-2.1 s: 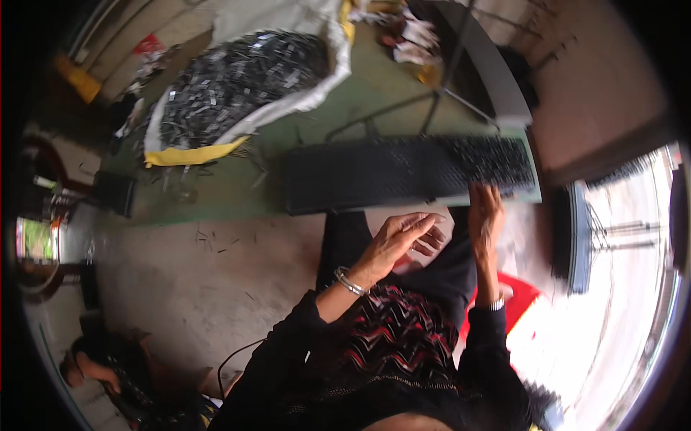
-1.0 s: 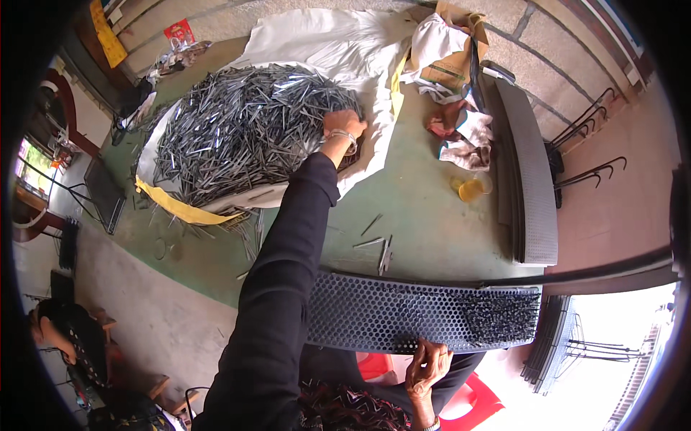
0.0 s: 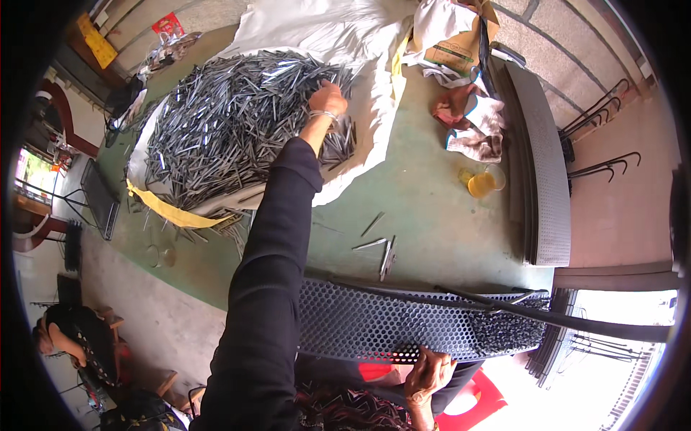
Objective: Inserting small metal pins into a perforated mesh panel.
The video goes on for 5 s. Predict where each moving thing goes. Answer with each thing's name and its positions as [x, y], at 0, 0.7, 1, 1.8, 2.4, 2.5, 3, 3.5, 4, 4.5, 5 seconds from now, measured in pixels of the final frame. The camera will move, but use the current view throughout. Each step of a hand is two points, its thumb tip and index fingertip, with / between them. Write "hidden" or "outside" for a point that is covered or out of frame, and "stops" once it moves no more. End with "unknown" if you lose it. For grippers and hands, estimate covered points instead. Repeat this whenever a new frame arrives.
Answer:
bundle of metal pins: [330, 86] [281, 117] [293, 135] [278, 220] [267, 205] [272, 208] [281, 219] [239, 203] [217, 216] [247, 226] [258, 236]
left hand: [336, 97]/[321, 89] [297, 116]/[297, 117] [300, 164]/[292, 147] [297, 219]/[280, 201] [259, 180]/[266, 178] [261, 183]/[269, 180] [239, 190]/[275, 174] [242, 180]/[247, 179] [234, 216]/[234, 220] [265, 235]/[251, 222] [249, 216]/[255, 216]
right hand: [424, 353]/[423, 351] [360, 270]/[364, 260] [278, 169]/[319, 133] [268, 191]/[266, 197] [261, 160]/[272, 167] [260, 163]/[272, 165] [231, 181]/[272, 166] [273, 216]/[282, 211] [297, 247]/[287, 212] [226, 233]/[239, 225] [241, 200]/[254, 206]

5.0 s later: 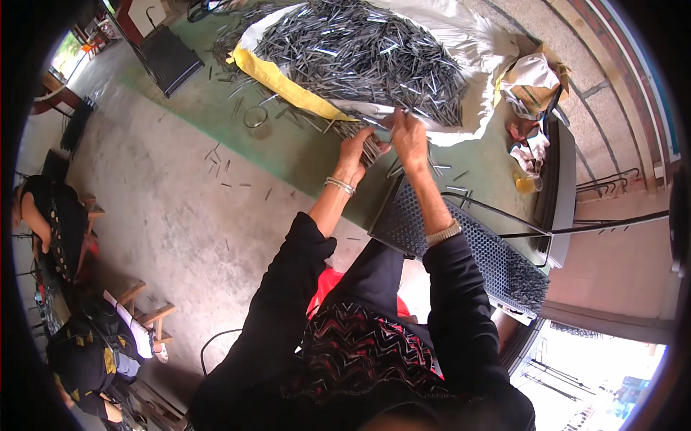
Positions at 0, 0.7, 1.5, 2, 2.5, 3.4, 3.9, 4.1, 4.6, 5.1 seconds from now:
bundle of metal pins: [370, 148] [374, 140] [375, 150] [375, 157] [373, 158] [467, 238] [486, 271] [475, 284] [469, 292] [466, 292]
left hand: [374, 128]/[377, 131] [388, 144]/[380, 135] [387, 163]/[379, 156] [389, 160]/[382, 157] [383, 162]/[380, 158] [478, 206]/[479, 210] [492, 276]/[494, 274] [487, 286]/[488, 286] [481, 302]/[481, 301] [478, 302]/[477, 298]
right hand: [400, 109]/[395, 120] [386, 113]/[372, 125] [374, 143]/[375, 138] [382, 164]/[385, 149] [375, 178]/[376, 170] [495, 253]/[493, 232] [505, 284]/[508, 266] [506, 291]/[503, 279] [486, 301]/[480, 301] [491, 298]/[483, 298]

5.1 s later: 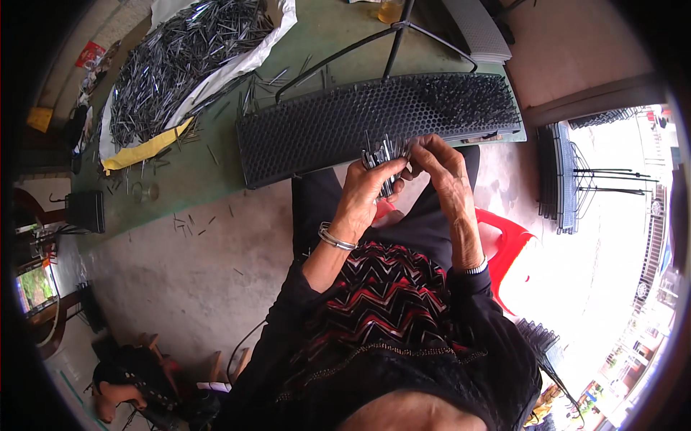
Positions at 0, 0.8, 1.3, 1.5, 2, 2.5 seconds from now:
right hand: [417, 146]/[411, 153] [416, 140]/[409, 147] [419, 140]/[413, 143] [423, 140]/[419, 142] [432, 80]/[435, 77] [423, 83]/[425, 73]

